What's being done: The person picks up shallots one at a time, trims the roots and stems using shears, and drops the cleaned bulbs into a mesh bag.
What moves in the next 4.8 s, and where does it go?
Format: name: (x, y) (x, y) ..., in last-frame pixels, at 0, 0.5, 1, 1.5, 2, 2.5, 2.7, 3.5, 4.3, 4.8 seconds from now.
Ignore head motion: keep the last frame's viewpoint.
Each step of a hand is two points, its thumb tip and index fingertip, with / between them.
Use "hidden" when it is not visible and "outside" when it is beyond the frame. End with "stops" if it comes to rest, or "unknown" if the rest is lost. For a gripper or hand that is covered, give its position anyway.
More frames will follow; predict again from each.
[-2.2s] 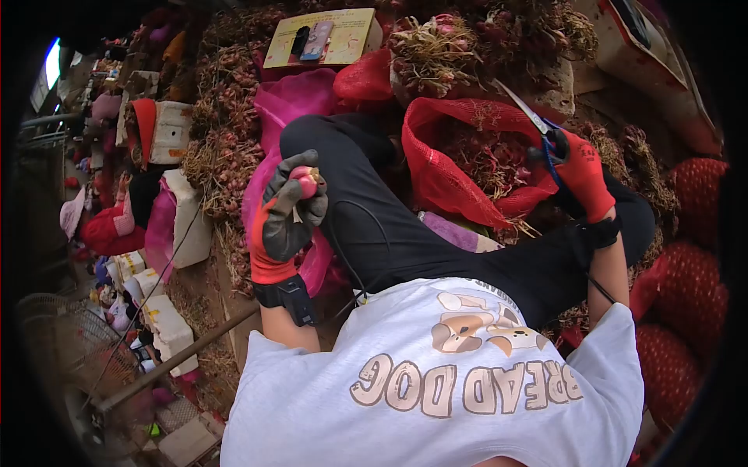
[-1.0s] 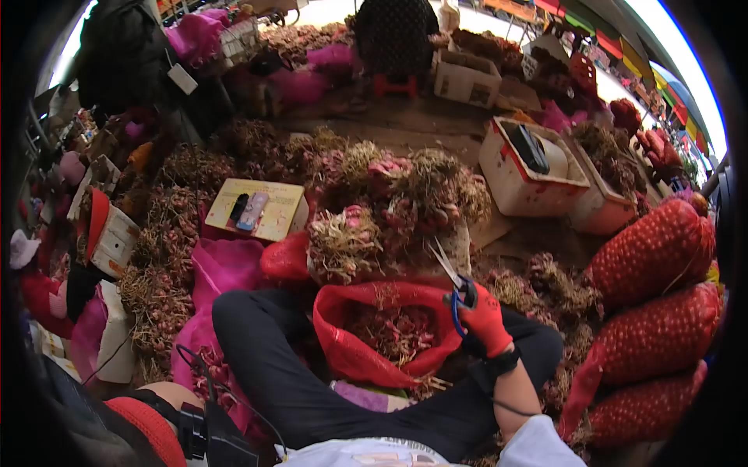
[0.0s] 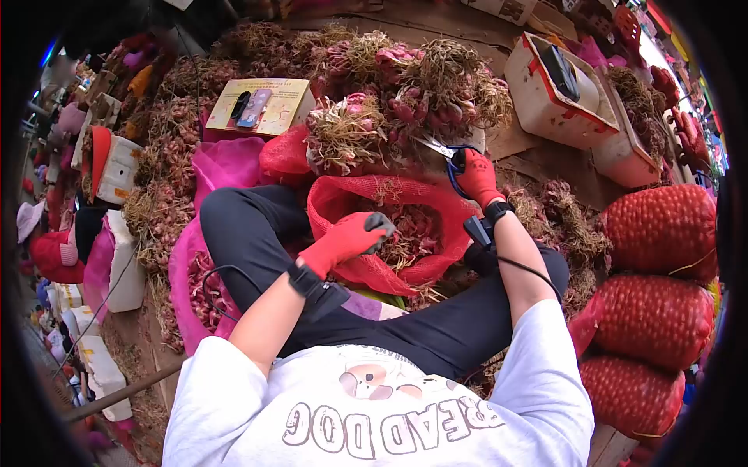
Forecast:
blue-handled shears: (451, 154) (460, 186) (423, 207) (414, 215) (411, 218) (397, 222) (406, 217) (412, 206) (401, 218) (404, 220)
shallot with dry roots and stem: (381, 190) (387, 192) (403, 207) (392, 221) (387, 228) (380, 231) (387, 239) (385, 239) stops
left hand: (390, 236)/(392, 227) (396, 224)/(391, 196) (396, 222)/(400, 208) (387, 236)/(392, 215) (380, 228)/(392, 222) (371, 226)/(383, 229) (377, 222)/(390, 227) (373, 241)/(383, 229) (371, 233)/(376, 221) (363, 231)/(378, 229)
right hand: (455, 169)/(461, 154) (454, 205)/(450, 193) (418, 226)/(417, 215) (401, 236)/(402, 221) (397, 239)/(400, 231) (386, 242)/(388, 223) (394, 232)/(397, 217) (403, 226)/(406, 214) (396, 234)/(403, 221) (393, 235)/(393, 222)

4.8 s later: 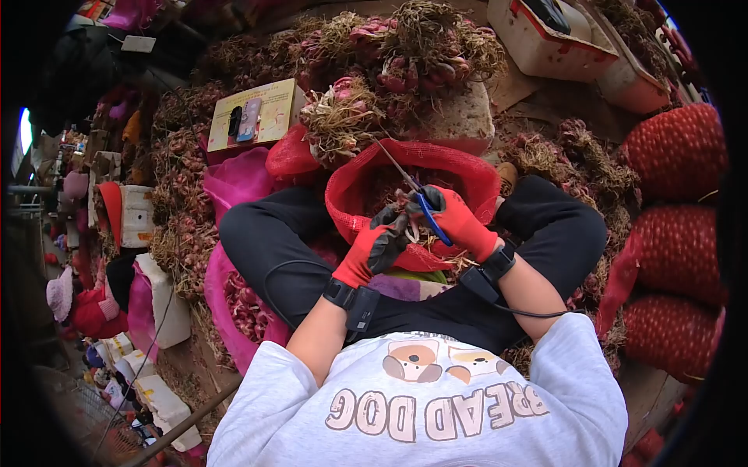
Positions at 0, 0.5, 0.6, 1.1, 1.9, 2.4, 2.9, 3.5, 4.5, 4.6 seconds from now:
blue-handled shears: (420, 195) (431, 184) (438, 177) (435, 185) (425, 205) (440, 197) (435, 208) stops
shallot with dry roots and stem: (401, 215) (412, 219) (412, 219) (383, 202) (383, 195) (375, 190) (378, 196) (376, 195) (380, 186) (382, 190)
left hand: (382, 215)/(396, 210) (407, 222)/(412, 223) (394, 217)/(405, 221) (369, 205)/(376, 200) (367, 211)/(370, 207) (362, 197)/(368, 188) (375, 215)/(376, 190) (366, 208)/(370, 186) (373, 194)/(372, 175) (377, 193)/(380, 179)
right hand: (412, 213)/(410, 200) (421, 212)/(413, 205) (434, 198)/(422, 195) (426, 209)/(443, 188) (427, 231)/(435, 200) (435, 222)/(454, 203) (438, 225)/(453, 210) (428, 222)/(446, 204) (433, 223)/(446, 210) (430, 229)/(442, 213)

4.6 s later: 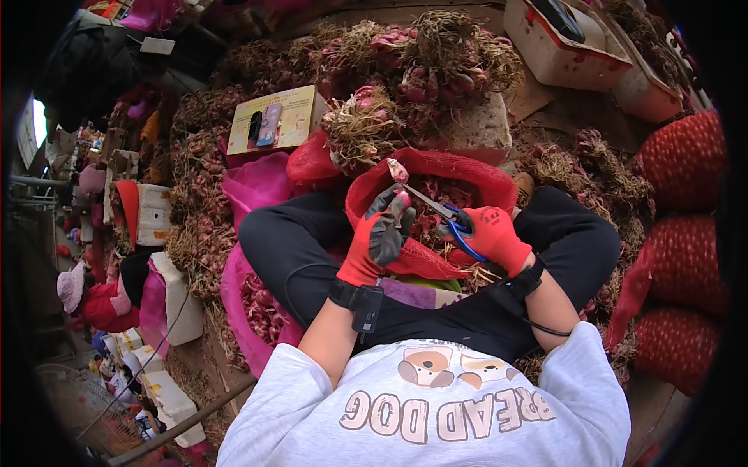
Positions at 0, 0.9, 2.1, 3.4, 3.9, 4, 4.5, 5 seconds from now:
blue-handled shears: (451, 216) (451, 212) (450, 211) (461, 196) (490, 139) (494, 133) (508, 124) (470, 132)
shallot with dry roots and stem: (402, 198) (398, 199) (395, 198) (345, 202) (250, 301) hidden hidden hidden
left hand: (397, 201)/(399, 187) (412, 214)/(396, 186) (394, 204)/(394, 185) (350, 209)/(344, 189) (257, 300)/(248, 293) (249, 285)/(234, 277) (382, 194)/(381, 167) (461, 133)/(469, 130)
right hand: (447, 237)/(459, 222) (448, 228)/(463, 213) (445, 233)/(462, 214) (467, 217)/(477, 203) (488, 168)/(502, 147) (496, 165)/(510, 142) (511, 155)/(527, 133) (481, 167)/(495, 128)

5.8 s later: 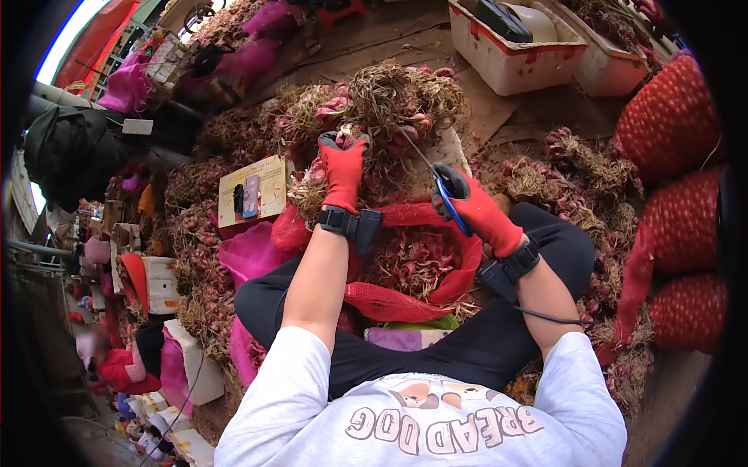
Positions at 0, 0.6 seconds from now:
blue-handled shears: (437, 177) (390, 171)
shallot with pale stem: (346, 139) (343, 158)
left hand: (363, 139)/(342, 135) (360, 163)/(342, 152)
right hand: (438, 197)/(433, 171) (389, 177)/(390, 183)

